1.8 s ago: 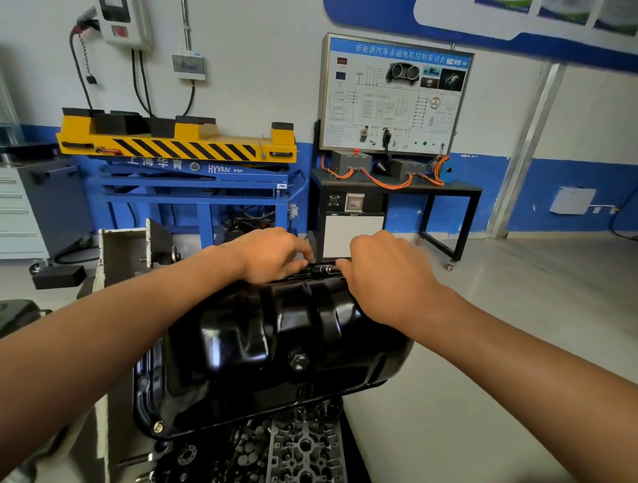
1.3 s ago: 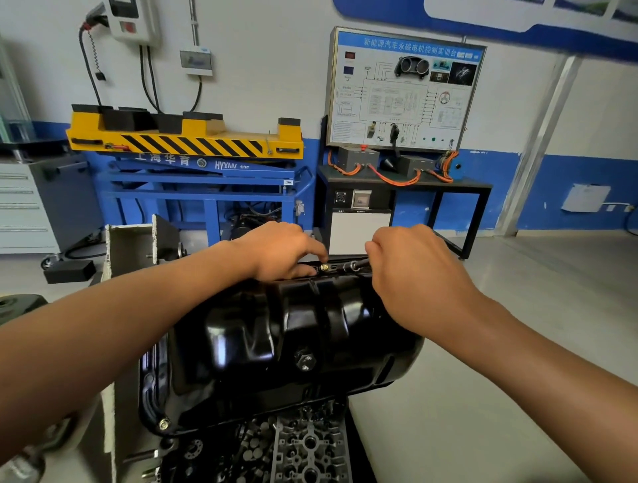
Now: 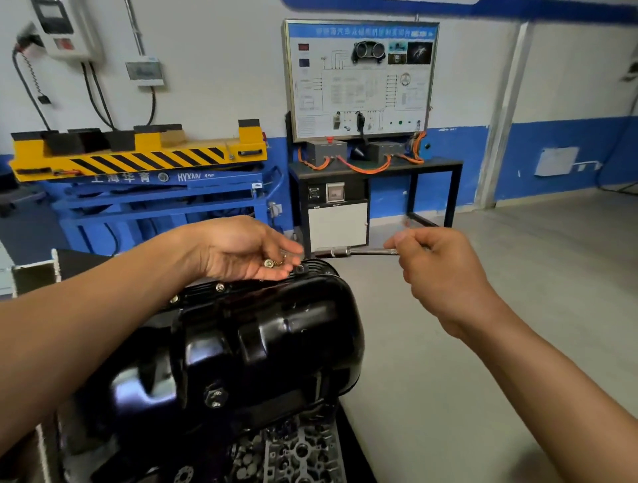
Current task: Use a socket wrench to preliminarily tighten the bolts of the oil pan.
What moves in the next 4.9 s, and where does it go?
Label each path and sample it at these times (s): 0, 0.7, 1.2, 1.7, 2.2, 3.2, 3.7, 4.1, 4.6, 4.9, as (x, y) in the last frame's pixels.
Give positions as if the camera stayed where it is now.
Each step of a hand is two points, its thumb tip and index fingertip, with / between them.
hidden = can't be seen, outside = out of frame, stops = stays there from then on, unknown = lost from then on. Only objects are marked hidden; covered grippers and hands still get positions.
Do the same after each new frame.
steel wrench extension bar: (384, 252) (378, 249) (373, 251) (355, 253) (334, 247) (361, 236) (367, 242) (367, 251) (329, 252) (325, 257)
chrome wrench socket: (331, 253) (329, 246) (328, 249) (314, 255) (299, 248) (310, 230) (319, 239) (320, 254) (310, 262) (310, 260)
small brass-coloured bolt: (283, 259) (293, 258) (292, 251) (293, 255) (283, 250) (290, 227) hidden hidden hidden hidden
small brass-coloured bolt: (268, 263) (281, 264) (282, 259) (282, 262) (275, 258) (278, 237) hidden hidden hidden hidden
left hand: (279, 265)/(301, 256) (303, 254)/(313, 259) (299, 245)/(296, 252) (301, 243)/(304, 257) (287, 243)/(298, 255) (291, 226)/(312, 231) (300, 235)/(313, 245) (311, 262)/(316, 256) (309, 265)/(310, 258) (302, 268)/(311, 257)
right hand: (397, 233)/(382, 250) (396, 241)/(383, 250) (388, 237)/(374, 248) (368, 235)/(369, 262) (345, 235)/(354, 261) (376, 227)/(364, 246) (387, 237)/(375, 243) (381, 238)/(371, 250) (338, 235)/(347, 262) (318, 245)/(324, 264)

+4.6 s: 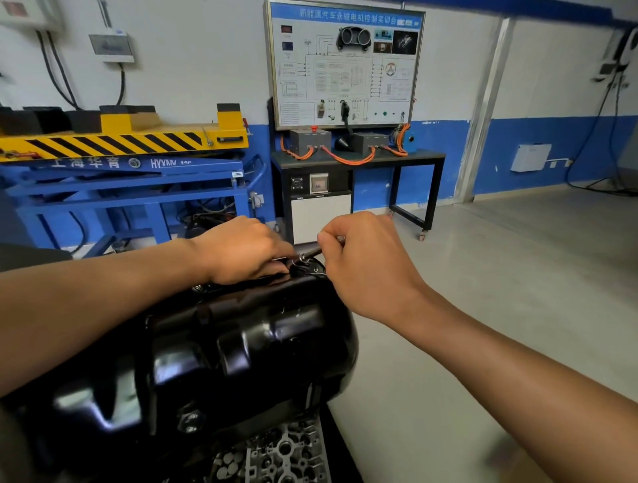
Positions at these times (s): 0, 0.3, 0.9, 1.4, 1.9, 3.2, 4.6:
steel wrench extension bar: (319, 249) (315, 254) (306, 267) (279, 271) (283, 268) (285, 269) (394, 263)
chrome wrench socket: (297, 259) (297, 257) (289, 265) hidden hidden hidden (334, 242)
left hand: (295, 262)/(297, 254) (287, 265)/(297, 253) (288, 263)/(303, 259) (285, 265)/(292, 269) (286, 263)/(293, 280) (286, 262)/(288, 268) (285, 243)/(306, 233)
right hand: (329, 230)/(339, 260) (307, 241)/(314, 262) (294, 268)/(307, 262) (303, 273)/(300, 277) (311, 269)/(303, 262) (303, 268)/(303, 264) (419, 261)/(409, 269)

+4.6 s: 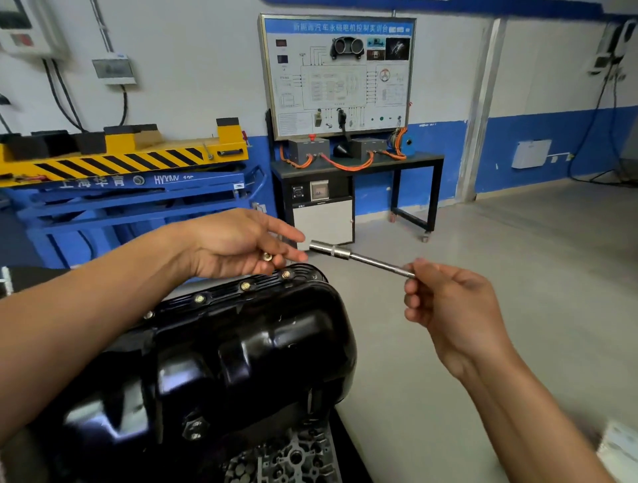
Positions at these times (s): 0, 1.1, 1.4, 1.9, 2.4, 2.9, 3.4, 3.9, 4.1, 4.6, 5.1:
steel wrench extension bar: (389, 267) (408, 285) (402, 291) (399, 293) (408, 255) (374, 272) (364, 266) (359, 276) (344, 272) (353, 267) (363, 259)
chrome wrench socket: (330, 249) (355, 271) (343, 268) (342, 269) (351, 242) (336, 275) (333, 273) (335, 276) (332, 272) (342, 269) (341, 270)
small brass-coloured bolt: (267, 257) (317, 252) (320, 256) hidden hidden hidden hidden hidden hidden hidden hidden
left hand: (283, 253)/(304, 242) (318, 248)/(328, 254) (324, 250)/(326, 257) (320, 256)/(323, 267) (325, 240)/(331, 239) (322, 277)/(325, 275) (324, 279)/(328, 274) (333, 284)/(344, 273) (341, 287)/(345, 279) (352, 288)/(354, 279) (341, 279)/(347, 276)
right hand: (413, 263)/(403, 272) (433, 282)/(421, 280) (426, 291)/(416, 291) (419, 294)/(413, 293) (431, 248)/(421, 256) (377, 253)/(373, 268) (368, 244)/(366, 262) (348, 246)/(362, 280) (336, 244)/(356, 263) (351, 260)/(382, 263) (343, 262)/(380, 271)

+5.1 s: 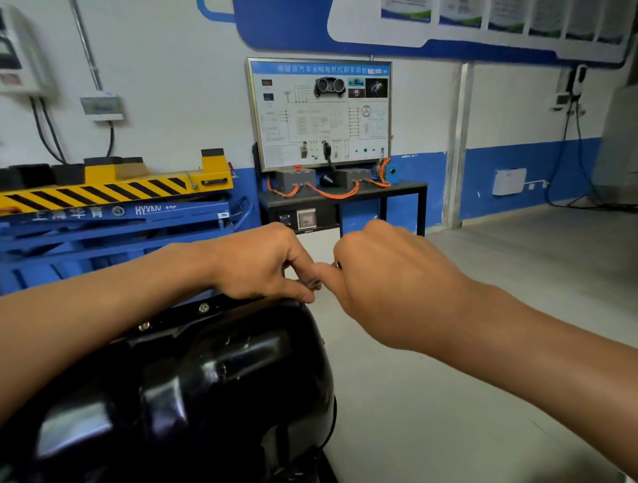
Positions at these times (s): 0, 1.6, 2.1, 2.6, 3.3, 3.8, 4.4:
steel wrench extension bar: (334, 267) (360, 471) hidden hidden hidden hidden hidden
left hand: (315, 296)/(322, 293) (298, 299)/(302, 306) unknown
right hand: (312, 273)/(354, 278) (311, 295)/(338, 329) (380, 405)/(363, 437) outside unknown

